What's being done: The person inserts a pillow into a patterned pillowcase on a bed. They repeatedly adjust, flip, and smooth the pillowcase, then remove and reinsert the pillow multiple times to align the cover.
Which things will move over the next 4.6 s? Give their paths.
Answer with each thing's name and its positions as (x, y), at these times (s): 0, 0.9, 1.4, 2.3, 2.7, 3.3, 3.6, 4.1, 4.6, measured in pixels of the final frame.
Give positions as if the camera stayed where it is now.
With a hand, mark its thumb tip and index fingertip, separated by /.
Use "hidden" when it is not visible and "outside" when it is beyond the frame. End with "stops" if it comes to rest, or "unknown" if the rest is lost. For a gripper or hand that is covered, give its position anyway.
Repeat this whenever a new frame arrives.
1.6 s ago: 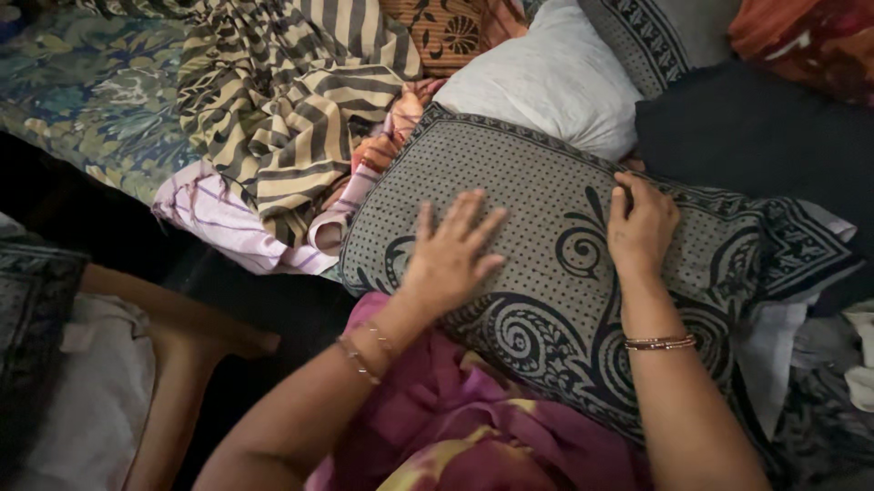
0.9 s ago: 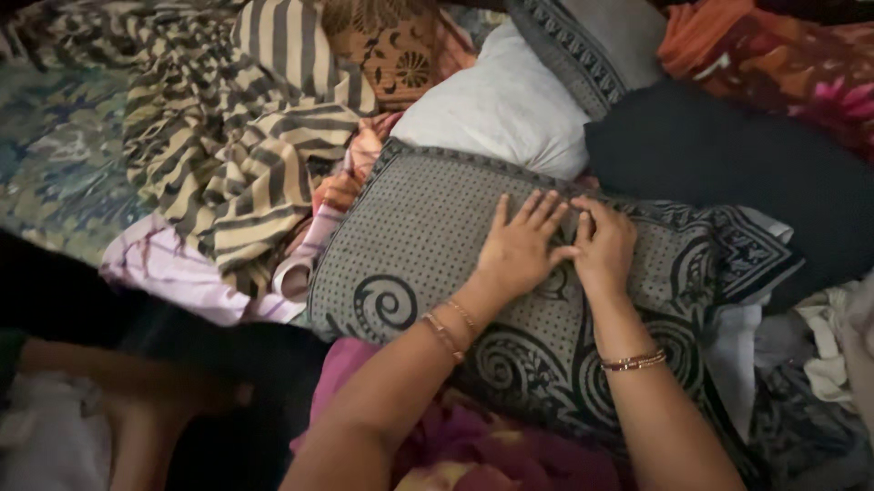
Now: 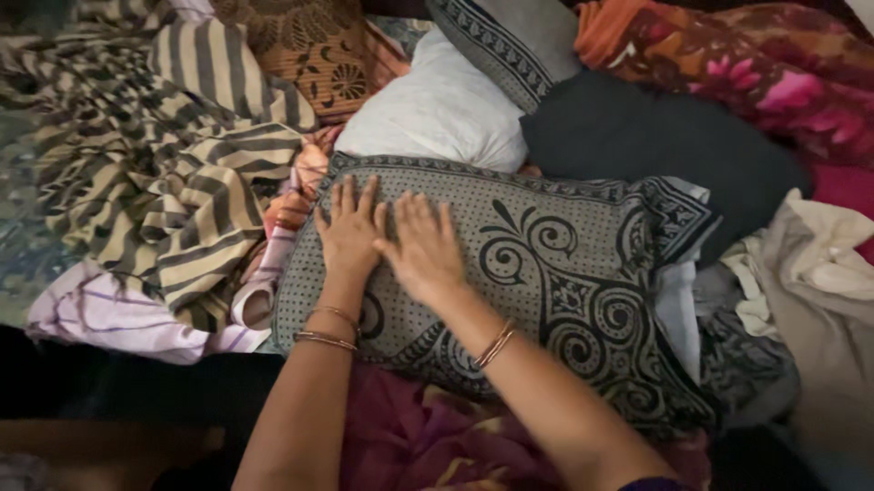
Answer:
left hand: (383, 207)/(371, 176) (386, 201)/(371, 172) (384, 201)/(366, 173) (383, 201)/(366, 175) (607, 272)/(584, 215) (344, 199)/(318, 183) (450, 202)/(435, 172) (422, 199)/(413, 166) (417, 223)/(400, 191)
right hand: (378, 237)/(405, 195) (397, 275)/(413, 228) (573, 252)/(599, 217) (548, 249)/(580, 215) (593, 256)/(617, 226) (593, 250)/(613, 223) (530, 207)/(537, 177) (541, 200)/(565, 178) (581, 227)/(603, 199)

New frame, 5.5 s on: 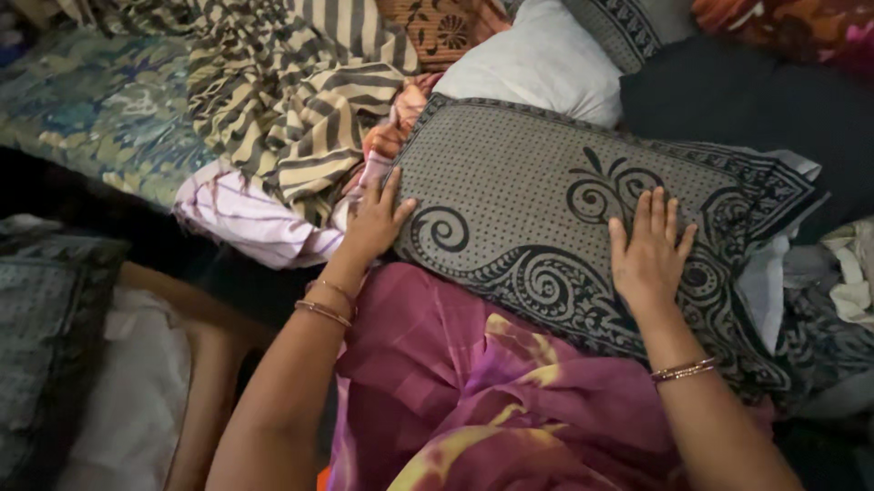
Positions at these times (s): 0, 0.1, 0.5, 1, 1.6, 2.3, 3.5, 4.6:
pillow in grey pillowcase with black dots and swirls: (571, 229) (572, 227) (571, 234) (566, 233) (558, 232) (543, 218) (557, 209) (557, 209)
left hand: (415, 208)/(394, 172) (413, 239)/(391, 176) (376, 242)/(386, 185) (384, 183)/(388, 170) (530, 212)/(534, 172) (513, 200)/(515, 162) (512, 197)/(508, 156) (495, 131)/(490, 96)
right hand: (613, 221)/(650, 194) (615, 220)/(652, 193) (621, 212)/(653, 185) (614, 200)/(643, 178) (586, 222)/(607, 184) (690, 179)/(723, 170) (606, 179)/(627, 150) (639, 176)/(648, 155)

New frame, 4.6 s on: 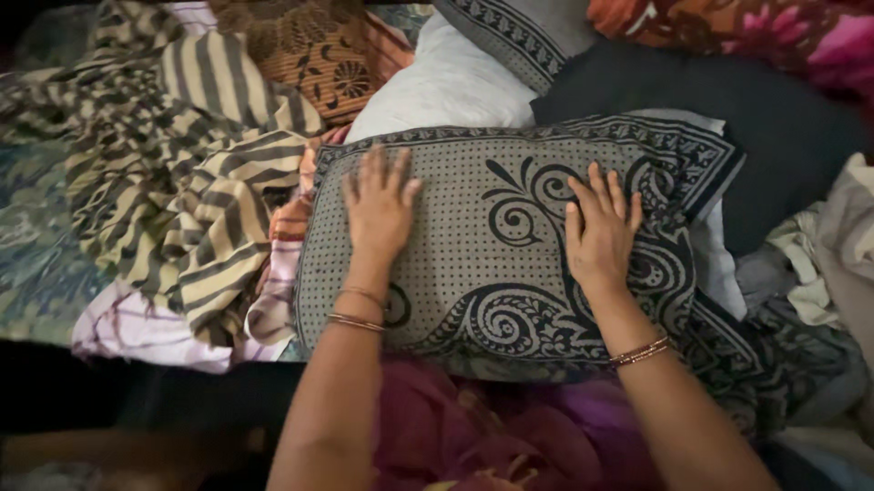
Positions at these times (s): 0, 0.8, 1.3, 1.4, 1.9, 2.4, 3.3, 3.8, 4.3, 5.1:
left hand: (416, 183)/(402, 149) (514, 161)/(490, 122) (363, 197)/(339, 182) (474, 231)/(447, 196) (432, 254)/(411, 209) (377, 252)/(364, 217) (376, 254)/(364, 217) (376, 254)/(364, 218) (373, 250)/(362, 215) (377, 247)/(365, 211)
right hand: (570, 205)/(574, 181) (572, 206)/(573, 183) (576, 208)/(575, 187) (577, 207)/(576, 186) (581, 204)/(578, 183) (368, 320)/(382, 256) (373, 249)/(386, 197) (568, 182)/(605, 147) (414, 235)/(438, 181) (462, 283)/(488, 228)

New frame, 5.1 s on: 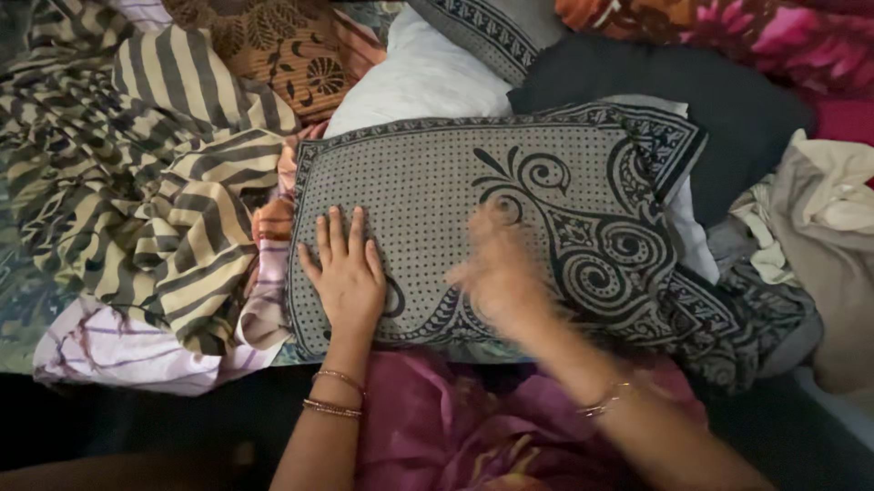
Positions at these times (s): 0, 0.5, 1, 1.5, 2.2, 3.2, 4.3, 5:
left hand: (369, 243)/(356, 208) (371, 242)/(356, 208) (369, 242)/(354, 207) (367, 243)/(352, 209) (369, 248)/(354, 212) (372, 244)/(350, 211) (355, 251)/(329, 219) (392, 168)/(368, 136)
right hand: (456, 274)/(480, 219) (506, 273)/(539, 216) (506, 249)/(527, 202) (559, 209)/(571, 169) (492, 129)/(514, 105) (363, 171)/(382, 120) (360, 150)/(375, 93) (404, 152)/(426, 113)

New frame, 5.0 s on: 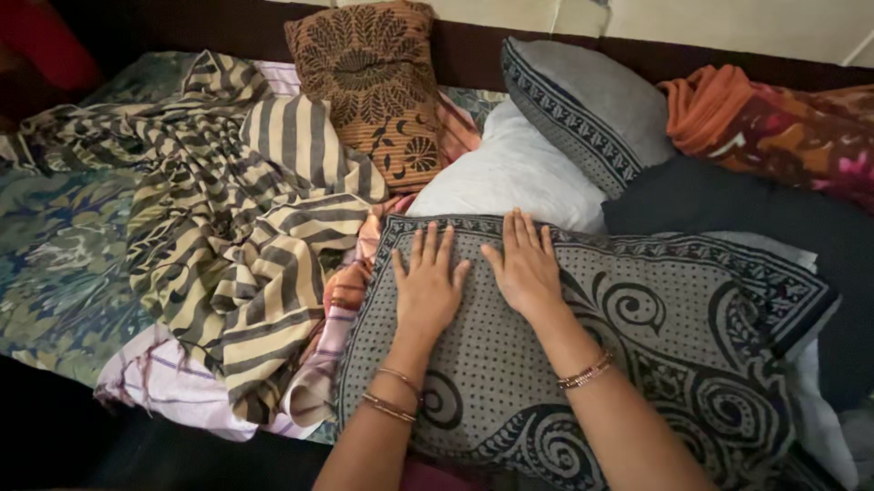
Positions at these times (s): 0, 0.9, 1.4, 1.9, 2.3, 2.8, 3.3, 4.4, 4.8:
left hand: (466, 260)/(448, 224) (466, 256)/(447, 221) (461, 254)/(444, 221) (473, 258)/(455, 223) (570, 341)/(562, 296) (616, 414)/(602, 350) (463, 338)/(438, 296) (462, 274)/(436, 238) (493, 259)/(466, 217)
right hand: (481, 246)/(510, 210) (604, 214)/(644, 169) (671, 232)/(702, 197) (655, 265)/(686, 226) (579, 334)/(602, 293) (607, 330)/(603, 301) (604, 331)/(598, 305) (601, 336)/(593, 311) (599, 336)/(590, 310)

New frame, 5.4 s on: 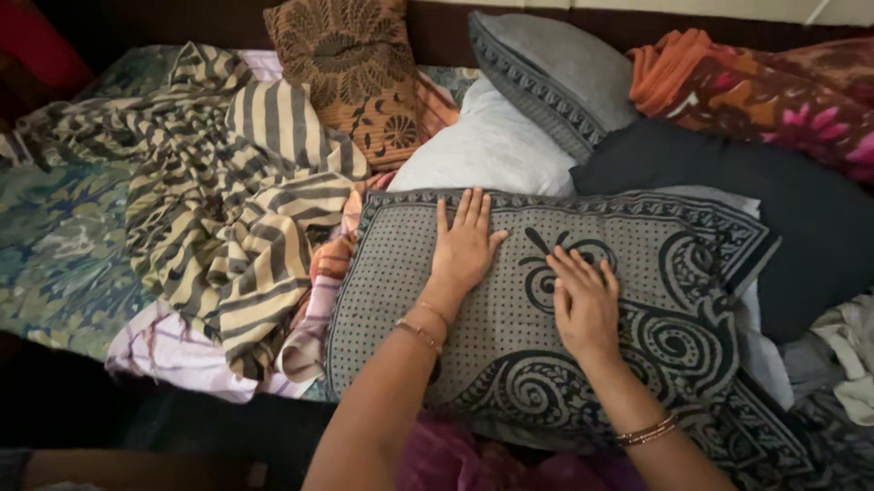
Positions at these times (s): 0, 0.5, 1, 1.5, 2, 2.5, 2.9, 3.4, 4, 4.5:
left hand: (504, 232)/(484, 194) (537, 236)/(524, 196) (568, 239)/(556, 196) (489, 261)/(467, 223) (485, 256)/(465, 220) (481, 254)/(461, 217) (481, 252)/(462, 216) (480, 253)/(460, 217) (415, 219)/(448, 218) (402, 222)/(435, 213)
right hand: (559, 280)/(552, 258) (559, 280)/(551, 259) (558, 280)/(555, 258) (535, 243)/(556, 208) (540, 221)/(574, 183) (618, 230)/(656, 193) (616, 271)/(650, 238) (523, 318)/(546, 272) (466, 369)/(481, 307) (425, 383)/(430, 318)

